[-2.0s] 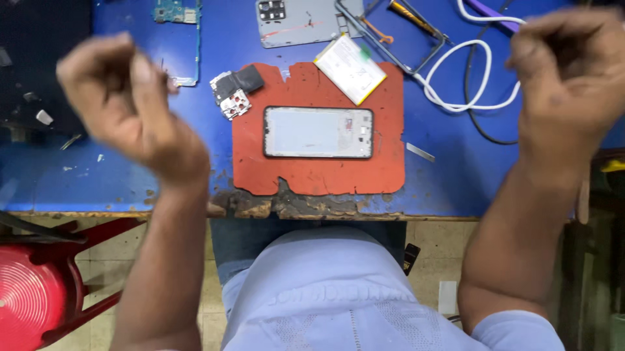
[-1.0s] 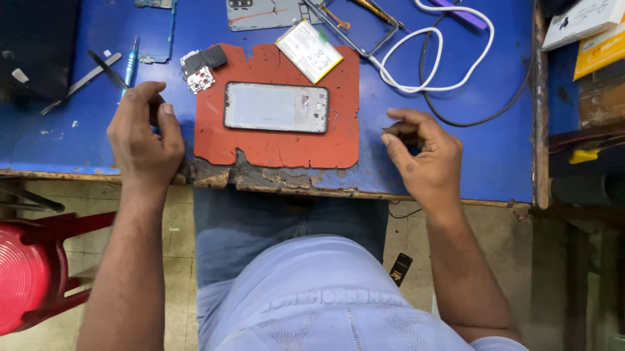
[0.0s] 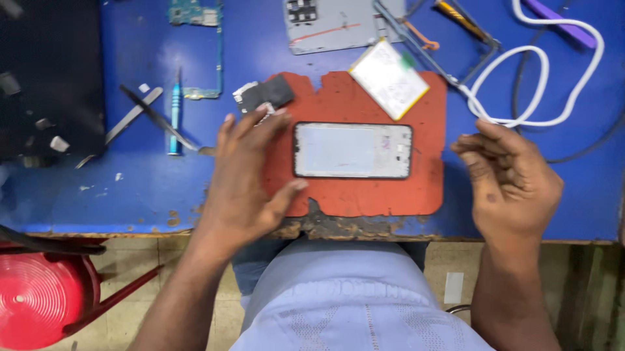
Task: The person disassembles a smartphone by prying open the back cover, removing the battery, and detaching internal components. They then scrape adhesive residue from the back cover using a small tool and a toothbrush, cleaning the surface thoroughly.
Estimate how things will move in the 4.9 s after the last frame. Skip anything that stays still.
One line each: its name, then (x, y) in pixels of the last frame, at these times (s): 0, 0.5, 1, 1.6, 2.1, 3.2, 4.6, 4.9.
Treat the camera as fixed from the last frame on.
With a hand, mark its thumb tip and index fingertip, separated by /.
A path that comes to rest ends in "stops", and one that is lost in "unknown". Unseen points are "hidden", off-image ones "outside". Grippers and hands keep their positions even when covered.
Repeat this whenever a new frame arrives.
phone chassis with black rim: (353, 150) (360, 144) (374, 139) (378, 138) (377, 138) (377, 133) stops
small metal scraper blade: (457, 147) (350, 118) (339, 117) (335, 116) (331, 122) (326, 132) (326, 143) (326, 150)
left hand: (301, 183)/(279, 119) (329, 175)/(314, 94) (329, 171)/(306, 87) (330, 170)/(307, 85) (327, 168)/(304, 84) (325, 164)/(304, 79) (313, 165)/(309, 81) (306, 167)/(313, 84)
right hand: (469, 149)/(483, 125) (365, 127)/(358, 114) (346, 127)/(348, 116) (339, 127)/(344, 117) (338, 134)/(340, 124) (332, 147)/(337, 135) (334, 157)/(335, 146) (335, 162)/(335, 151)

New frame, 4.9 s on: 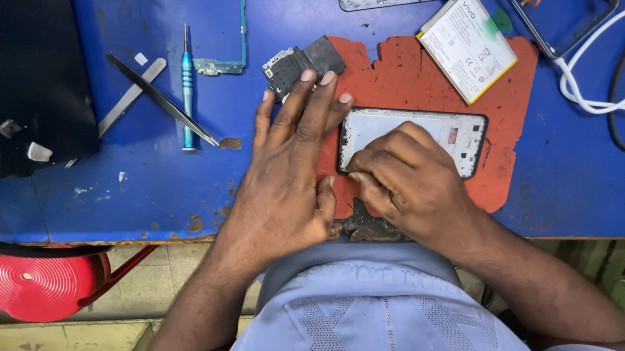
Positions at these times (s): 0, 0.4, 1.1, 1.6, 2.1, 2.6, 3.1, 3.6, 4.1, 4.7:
phone chassis with black rim: (412, 139) (412, 139) (392, 148) (412, 147) (364, 133) (385, 138) (385, 134) (384, 136) (383, 138) (387, 126)
small metal scraper blade: (348, 172) (348, 165) (393, 152) (478, 132) (451, 114) (384, 59) (376, 63) (371, 88) (368, 102) (356, 152)
left hand: (321, 181)/(330, 84) (316, 180)/(332, 85) (345, 185)/(330, 87) (352, 181)/(341, 96) (366, 209)/(312, 167) (382, 219)/(363, 151) (377, 213)/(365, 151) (377, 212)/(365, 150) (360, 214)/(348, 121) (357, 211)/(339, 107)
right hand: (357, 176)/(357, 164) (357, 171)/(356, 159) (394, 154)/(398, 141) (482, 137)/(489, 135) (461, 121)/(466, 110) (391, 61)/(395, 50) (383, 71)/(386, 58) (377, 94)/(381, 84) (376, 109)/(379, 95) (364, 160)/(365, 151)

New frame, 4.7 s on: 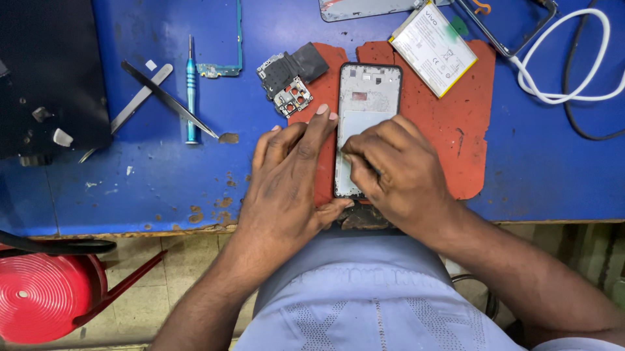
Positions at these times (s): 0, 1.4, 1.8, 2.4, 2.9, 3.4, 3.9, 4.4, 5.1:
phone chassis with black rim: (368, 127) (369, 126) (364, 125) (409, 121) (401, 145) (415, 140) (414, 141) (416, 134) (414, 134)
small metal scraper blade: (343, 152) hidden (398, 136) (412, 109) (395, 133) (360, 125) (356, 132) (358, 157) (358, 151)
left hand: (348, 208)/(325, 109) (341, 207)/(341, 126) (355, 208)/(345, 134) (362, 213)/(365, 161) (355, 190)/(355, 104) (356, 189)/(336, 104) (356, 187)/(334, 100) (356, 187)/(339, 99) (354, 185)/(340, 99)
right hand: (351, 160)/(351, 150) (372, 190)/(362, 177) (405, 142)/(409, 132) (421, 111)/(416, 109) (410, 135)/(407, 120) (367, 133)/(369, 121) (365, 138)/(364, 127) (362, 164)/(364, 148) (365, 156)/(366, 146)

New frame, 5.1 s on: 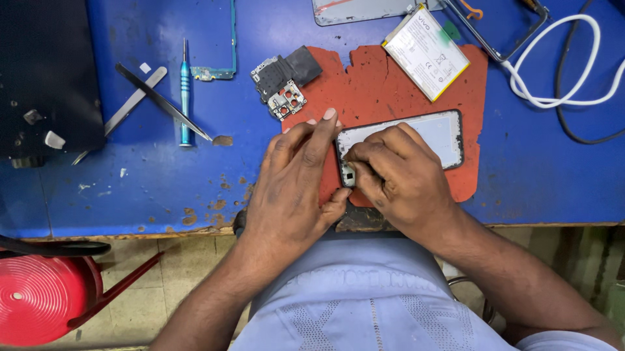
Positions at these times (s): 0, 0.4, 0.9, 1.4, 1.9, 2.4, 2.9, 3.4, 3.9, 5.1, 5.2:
phone chassis with black rim: (400, 146) (400, 145) (397, 149) (387, 154) (372, 150) (377, 130) stops
small metal scraper blade: (347, 162) (346, 169) (346, 186) (391, 160) (460, 117) (417, 82) (389, 63) (386, 65) (374, 85) (383, 65) (380, 73)
white phone battery: (426, 54) (426, 54) (426, 54) (426, 54) (426, 45) (421, 36) stops
left hand: (344, 194)/(328, 112) (343, 194)/(328, 113) (341, 195)/(329, 115) (343, 197)/(332, 117) (346, 209)/(315, 166) (364, 203)/(333, 158) (380, 204)/(344, 151) (377, 202)/(344, 151) stops
right hand: (354, 166)/(355, 156) (352, 175)/(352, 163) (352, 200)/(347, 179) (395, 163)/(395, 151) (466, 123)/(470, 120) (425, 90)/(429, 83) (395, 69)/(398, 60) (390, 69)/(394, 64) (378, 92)/(381, 84) (388, 70)/(393, 70) (385, 80)/(390, 75)

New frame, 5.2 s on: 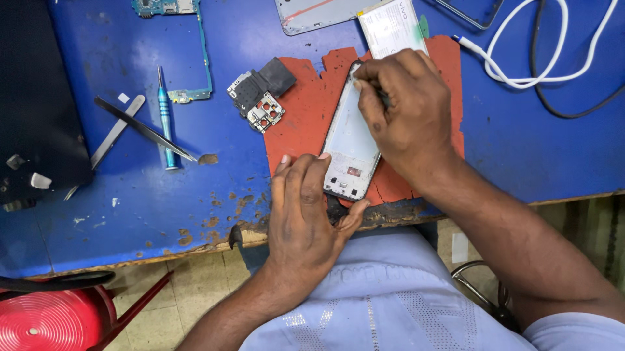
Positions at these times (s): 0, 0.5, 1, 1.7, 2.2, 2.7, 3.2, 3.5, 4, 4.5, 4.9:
phone chassis with black rim: (355, 135) (362, 130) (358, 131) (355, 130) (353, 130) (355, 135) (357, 136) (359, 156) (349, 157) (340, 156) (340, 152)
small metal scraper blade: (355, 78) (339, 124) (337, 130) (316, 180) (313, 189) (348, 173) (437, 143) stops
purple toothbrush: outside outside outside outside outside outside outside outside outside (442, 113) (461, 133)
left hand: (365, 203)/(325, 156) (364, 204)/(324, 153) (326, 198)/(306, 128) (320, 203)/(310, 122) (316, 199)/(307, 121) (324, 207)/(312, 130) (367, 201)/(339, 134) (329, 207)/(319, 135) (323, 204)/(296, 131) (318, 200)/(268, 125) (322, 197)/(274, 122)
right hand: (361, 84)/(365, 79) (344, 131)/(346, 122) (342, 137)/(346, 130) (326, 184)/(324, 174) (322, 197)/(317, 181) (361, 174)/(357, 165) (565, 37)/(563, 26) outside outside (404, 117)/(401, 111) (428, 121)/(416, 112)

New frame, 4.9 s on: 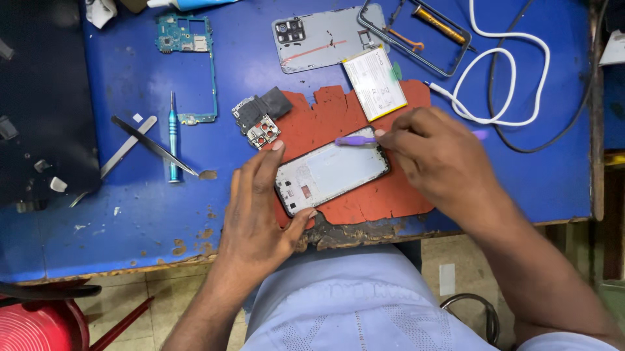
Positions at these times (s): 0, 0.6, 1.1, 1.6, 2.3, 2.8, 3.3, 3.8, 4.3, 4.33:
phone chassis with black rim: (331, 172) (332, 173) (330, 172) (334, 170) (327, 178) (330, 177) (346, 172) (350, 171) (352, 166) (353, 166)
purple toothbrush: (410, 137) (438, 162) (443, 161) (398, 181) (357, 164) (350, 165) (445, 150) (447, 152) (370, 199) (373, 204)
right hand: (404, 148)/(393, 140) (432, 172)/(430, 162) (441, 178)/(435, 165) (385, 204)/(375, 191) (344, 176)/(340, 171) (337, 176)/(323, 165) (422, 148)/(419, 145) (417, 153)/(419, 147) (355, 212)/(339, 190) (361, 214)/(347, 193)

